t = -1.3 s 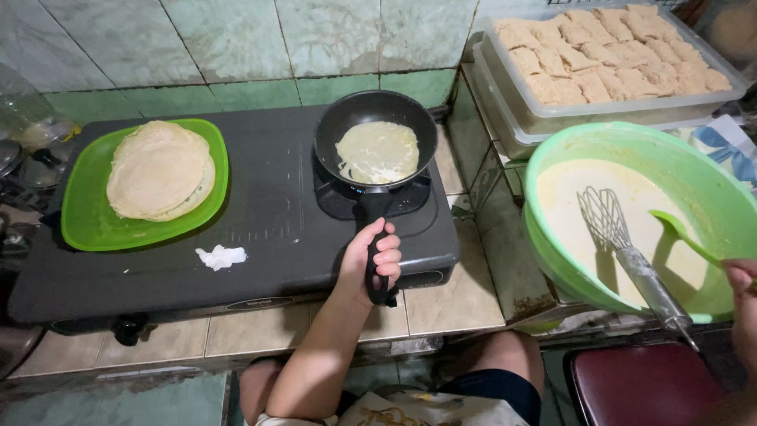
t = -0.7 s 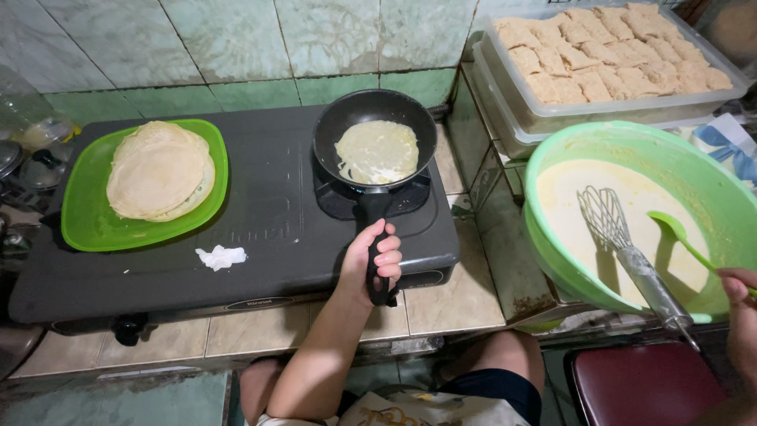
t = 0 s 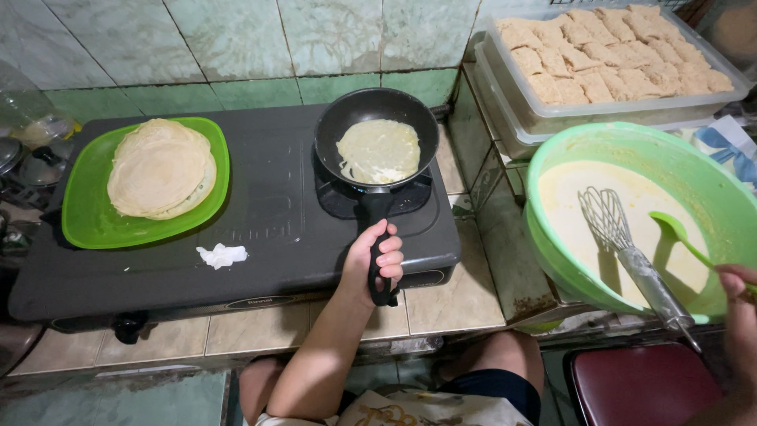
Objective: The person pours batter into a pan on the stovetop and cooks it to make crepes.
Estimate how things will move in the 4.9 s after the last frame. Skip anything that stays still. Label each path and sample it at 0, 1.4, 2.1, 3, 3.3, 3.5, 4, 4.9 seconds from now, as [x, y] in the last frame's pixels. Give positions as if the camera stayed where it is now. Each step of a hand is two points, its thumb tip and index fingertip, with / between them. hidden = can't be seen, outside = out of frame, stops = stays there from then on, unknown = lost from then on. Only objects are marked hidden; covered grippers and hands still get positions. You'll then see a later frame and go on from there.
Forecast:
green plastic ladle: [693, 248] [660, 195] [609, 223] [614, 235] [636, 249] [631, 252] [601, 263] [582, 241]
metal whisk: [633, 260] [633, 260] [633, 260] [633, 260] [633, 260] [633, 260] [633, 260] [615, 241]
left hand: [382, 223]/[387, 231] [374, 228]/[382, 234] [375, 228]/[383, 234] [372, 225]/[380, 232] [371, 226]/[379, 233] [371, 226]/[378, 233] [410, 261]/[416, 249] [586, 244]/[589, 239]
right hand: [732, 288]/[719, 282] [693, 207]/[684, 197] [645, 230]/[625, 223] [642, 237]/[628, 230] [659, 243]/[648, 239] [636, 260]/[632, 248] [599, 287]/[598, 269] [645, 282]/[589, 254]

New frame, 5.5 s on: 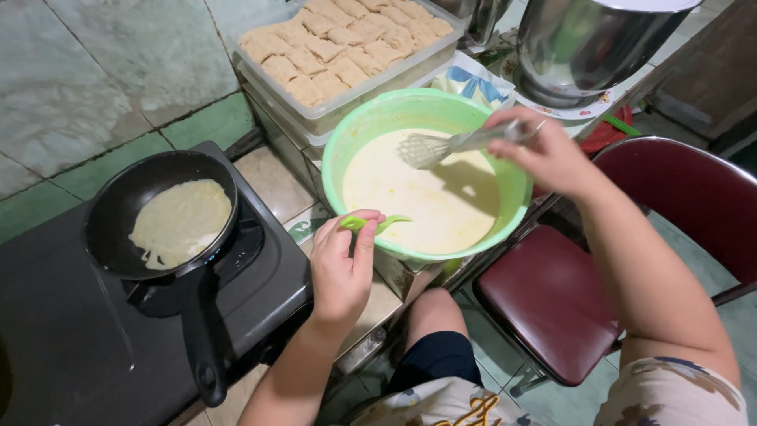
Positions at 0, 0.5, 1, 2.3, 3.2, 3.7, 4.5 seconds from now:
green plastic ladle: [377, 224] [369, 224] [372, 226] [367, 216] [362, 217] [366, 220] [373, 225]
metal whisk: [464, 142] [512, 157] [505, 194] [457, 241] [525, 196] [529, 187] [489, 128]
left hand: [371, 223]/[376, 219] [371, 223]/[375, 221] [376, 230]/[376, 224] [377, 227]/[374, 215] [372, 230]/[368, 217] [377, 236]/[374, 223] [390, 246]/[389, 227]
right hand: [491, 147]/[487, 129] [560, 118]/[556, 119] [514, 209]/[524, 182] [488, 283]/[471, 261] [568, 211]/[578, 188] [595, 160]/[585, 156] [520, 58]/[521, 77]

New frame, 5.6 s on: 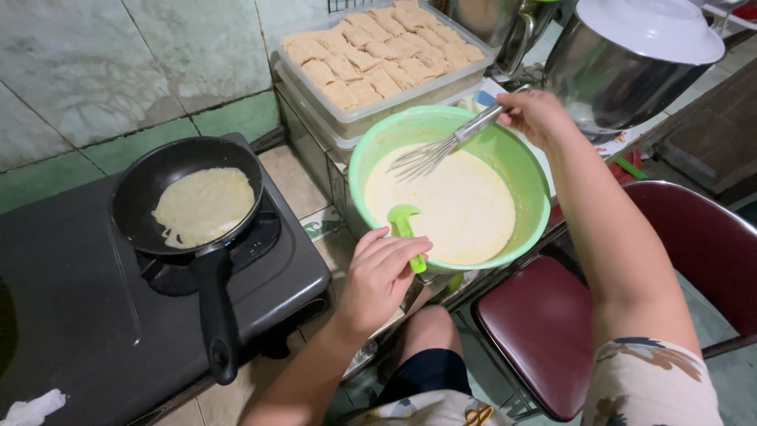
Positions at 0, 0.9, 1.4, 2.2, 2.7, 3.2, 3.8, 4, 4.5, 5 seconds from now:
green plastic ladle: [407, 234] [390, 220] [406, 171] [408, 227] [425, 234] [424, 234] [423, 232] [424, 231] [438, 231] [426, 231]
metal whisk: [459, 135] [517, 139] [510, 234] [539, 239] [485, 265] [481, 265] [480, 267] [479, 267] [470, 267] [470, 267]
left hand: [410, 264]/[424, 245] [404, 239]/[406, 224] [426, 173]/[421, 166] [420, 247]/[431, 236] [427, 240]/[433, 230] [431, 240]/[433, 230] [431, 240]/[432, 230] [431, 238]/[433, 230] [442, 245]/[439, 227] [381, 302]/[370, 274]
right hand: [502, 96]/[501, 104] [560, 101]/[573, 106] [542, 241]/[564, 218] [580, 245]/[602, 221] [509, 326]/[499, 288] [496, 312]/[490, 286] [492, 305]/[486, 278] [497, 310]/[481, 277] [481, 248]/[463, 196] [447, 242]/[441, 230]

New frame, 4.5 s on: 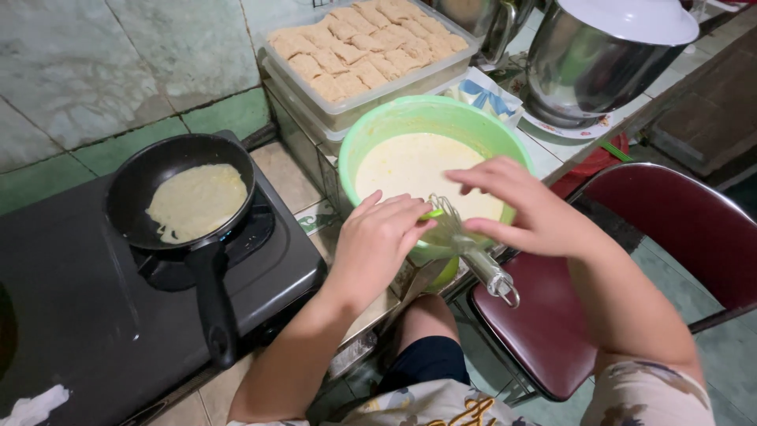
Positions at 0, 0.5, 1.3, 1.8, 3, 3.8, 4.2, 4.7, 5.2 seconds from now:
small black frying pan: [182, 198] [182, 198] [165, 205] [175, 197] [170, 197] [129, 185] [152, 191] [159, 208] [157, 211]
green plastic ladle: [428, 214] [407, 219] [401, 216] [390, 228] [386, 261] stops
left hand: [431, 227]/[428, 209] [372, 281]/[360, 255] [196, 292]/[232, 277] [216, 279]/[227, 273] [225, 265]/[222, 280] [238, 260]/[238, 269] [242, 254]/[243, 264] [241, 263]/[240, 274] [238, 282]/[254, 291]
right hand: [468, 227]/[448, 176] [436, 223]/[429, 212] [451, 219]/[437, 212] [440, 241]/[414, 234] unknown

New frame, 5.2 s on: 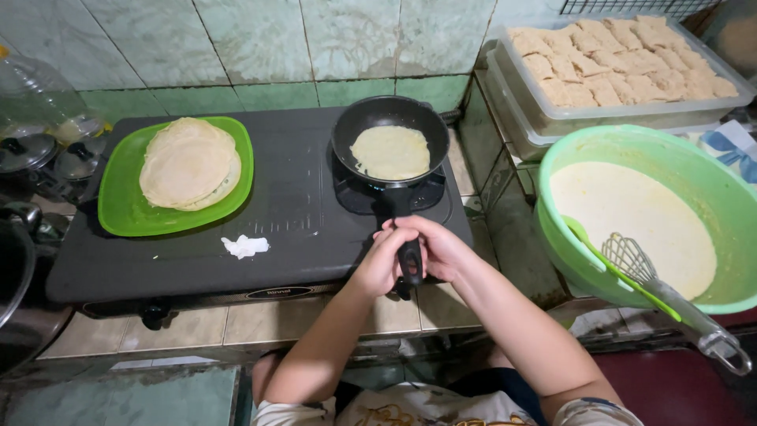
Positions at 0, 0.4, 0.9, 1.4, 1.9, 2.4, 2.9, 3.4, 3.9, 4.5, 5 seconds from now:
left hand: [408, 230]/[416, 244] [419, 245]/[424, 259] [419, 249]/[425, 251] [419, 249]/[425, 247] [418, 249]/[426, 253] [419, 249]/[425, 247] [420, 247]/[425, 249] [422, 254]/[427, 246] [422, 253]/[427, 248] stops
right hand: [403, 216]/[388, 228] [405, 228]/[394, 227] [405, 231]/[395, 229] [404, 232]/[395, 230] [405, 231]/[394, 230] [405, 232]/[395, 231] [404, 226]/[395, 228] [404, 229]/[394, 231] stops

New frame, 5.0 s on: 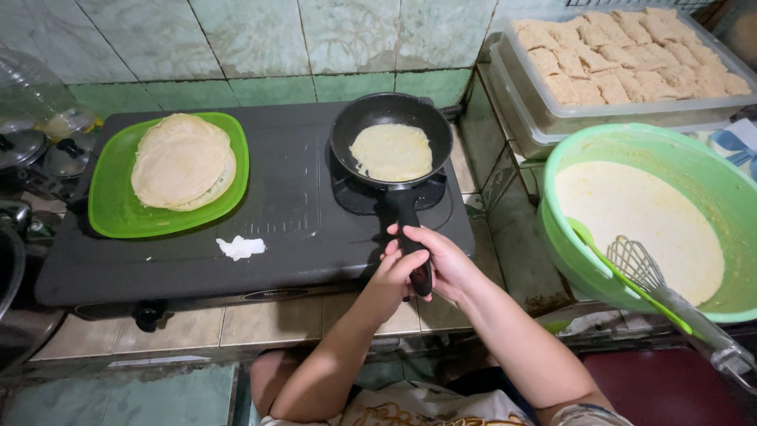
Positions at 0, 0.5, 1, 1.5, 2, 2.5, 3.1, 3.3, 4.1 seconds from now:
left hand: [420, 252]/[427, 252] [411, 235]/[428, 241] [409, 229]/[414, 237] stops
right hand: [411, 228]/[394, 231] [434, 241]/[415, 229] [427, 266]/[421, 230] [422, 267]/[419, 230] stops

